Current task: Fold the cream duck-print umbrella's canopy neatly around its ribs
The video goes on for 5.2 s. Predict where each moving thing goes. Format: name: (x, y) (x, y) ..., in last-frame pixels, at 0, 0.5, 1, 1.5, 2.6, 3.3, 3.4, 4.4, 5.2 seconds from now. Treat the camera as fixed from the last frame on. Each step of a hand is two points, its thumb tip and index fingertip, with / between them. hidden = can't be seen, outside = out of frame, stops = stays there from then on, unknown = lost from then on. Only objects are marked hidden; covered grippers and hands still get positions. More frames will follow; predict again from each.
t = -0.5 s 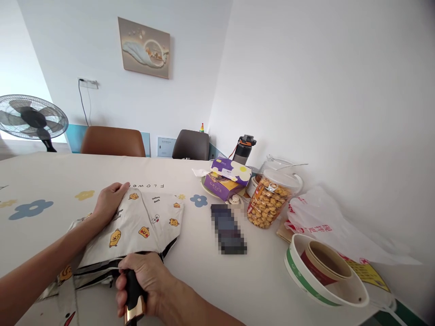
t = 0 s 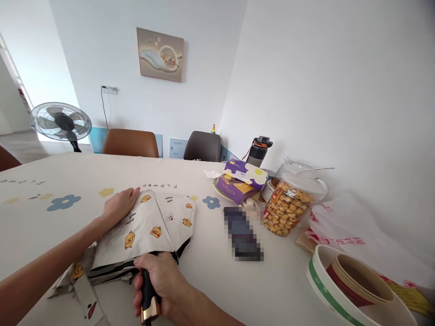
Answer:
cream duck-print folding umbrella: (146, 233) (149, 236) (146, 237) (142, 234) (130, 234) (149, 225) (150, 225) (153, 222) (153, 220)
left hand: (140, 189)/(133, 201) (192, 200)/(189, 198) (194, 208)/(191, 207) (168, 192)/(167, 190) (129, 194)/(136, 197) (123, 214)/(122, 213) (136, 228)/(134, 233) unknown
right hand: (138, 265)/(136, 271) (132, 265)/(134, 270) (133, 274)/(133, 279) (135, 263)/(137, 264) (136, 265)/(134, 278) (142, 261)/(142, 270) stops

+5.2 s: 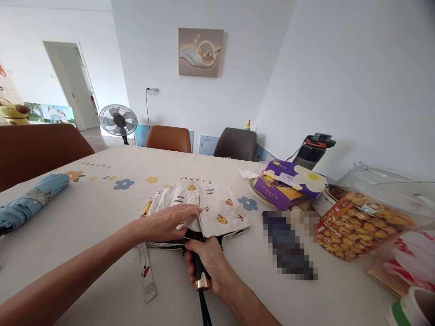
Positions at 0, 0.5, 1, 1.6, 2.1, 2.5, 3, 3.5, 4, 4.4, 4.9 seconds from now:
cream duck-print folding umbrella: (196, 213) (196, 215) (195, 216) (199, 212) (193, 225) (191, 223) (187, 223) stops
left hand: (185, 230)/(201, 221) (174, 224)/(178, 233) (177, 232)/(180, 240) (167, 229)/(175, 233) (226, 206)/(243, 195) (208, 176)/(212, 181) (149, 215)/(164, 214) (175, 223)/(181, 217) (182, 228)/(194, 231) (161, 189)/(161, 185) (164, 183)/(161, 185)
right hand: (187, 246)/(189, 254) (187, 245)/(189, 254) (192, 226)/(186, 244) (187, 247)/(189, 253) (185, 262)/(188, 263) (186, 263)/(188, 264) (180, 258)/(183, 261) (181, 258)/(184, 265) (183, 240)/(185, 250) (187, 238)/(192, 249) (186, 238)/(194, 251)

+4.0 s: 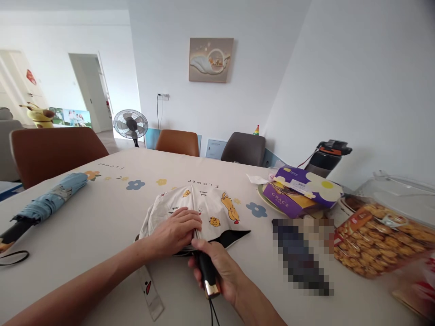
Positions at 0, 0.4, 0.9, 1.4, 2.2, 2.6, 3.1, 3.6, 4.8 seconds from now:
cream duck-print folding umbrella: (197, 220) (196, 221) (196, 222) (196, 220) (196, 223) (190, 224) (189, 225) (187, 225) (202, 221)
left hand: (191, 230)/(202, 233) (171, 191)/(170, 187) (174, 185)/(171, 187) (169, 189)/(173, 189) (169, 190)/(171, 191) (154, 182)/(148, 185) (162, 194)/(160, 197) (145, 198)/(153, 195) (202, 219)/(207, 225)
right hand: (192, 242)/(193, 252) (195, 240)/(200, 251) (195, 240)/(202, 253) (195, 241)/(202, 251) (192, 247)/(199, 255) (190, 251)/(194, 257) (190, 252)/(196, 257) (189, 255)/(193, 262) (192, 249)/(194, 249)

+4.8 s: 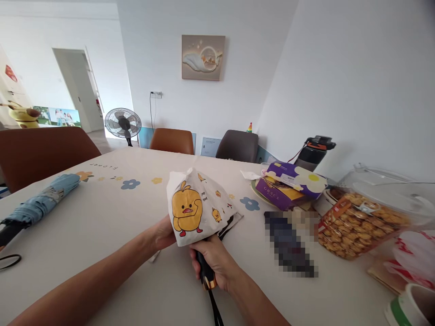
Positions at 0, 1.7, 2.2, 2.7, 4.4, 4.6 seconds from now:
left hand: (197, 214)/(203, 220) (162, 223)/(154, 243) (196, 230)/(193, 238) (198, 213)/(200, 197) (174, 211)/(175, 208) (162, 235)/(169, 222)
right hand: (189, 243)/(191, 243) (190, 242)/(194, 248) (192, 242)/(195, 244) (191, 243)/(195, 249) (195, 228)/(196, 241) (193, 232)/(196, 243)

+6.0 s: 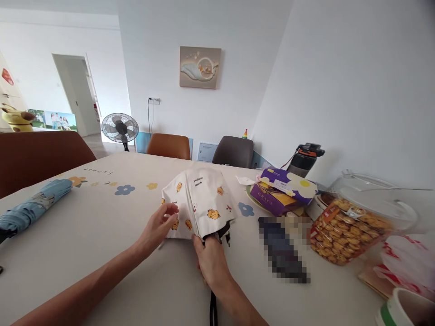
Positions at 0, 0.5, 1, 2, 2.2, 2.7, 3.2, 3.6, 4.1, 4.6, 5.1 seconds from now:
cream duck-print folding umbrella: (198, 210) (194, 211) (188, 221) (189, 223) (189, 223) (189, 222) (194, 219) (194, 219) (189, 223) (181, 224) (180, 233)
left hand: (178, 215)/(181, 210) (187, 233)/(190, 221) (178, 211)/(186, 200) (192, 228)/(197, 231) (191, 240)/(196, 233) (183, 236)/(184, 242) (189, 235)/(190, 244) (183, 224)/(185, 227) (164, 201)/(163, 204) (155, 194)/(152, 198) (196, 198)/(202, 196)
right hand: (193, 237)/(194, 244) (213, 248)/(203, 250) (207, 250)/(202, 255) (191, 250)/(194, 251) (195, 239)/(194, 248) (197, 225)/(193, 243) (196, 228)/(189, 242) (191, 233)/(192, 243) (187, 238)/(190, 248) (182, 242)/(184, 254) (178, 253)/(180, 260)

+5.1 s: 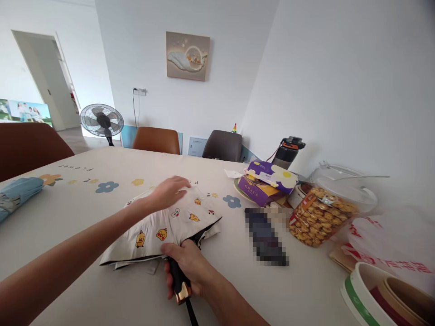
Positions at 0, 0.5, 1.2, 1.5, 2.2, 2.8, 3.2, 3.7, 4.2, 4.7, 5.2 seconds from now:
cream duck-print folding umbrella: (167, 228) (165, 230) (168, 225) (168, 225) (169, 219) (167, 222) (167, 222) (171, 204) (187, 197) (203, 191) (195, 204)
left hand: (184, 192)/(190, 190) (212, 200)/(216, 202) (182, 173)/(181, 176) (129, 203)/(131, 204) (123, 222)/(122, 225) (117, 235)/(120, 242) (117, 229)/(129, 229) (174, 233)/(186, 218) unknown
right hand: (164, 248)/(167, 255) (165, 249)/(168, 261) (165, 247)/(168, 250) (162, 253)/(167, 255) (178, 224)/(167, 249) (174, 227)/(172, 248) (168, 240)/(172, 251) (190, 240)/(182, 235) unknown

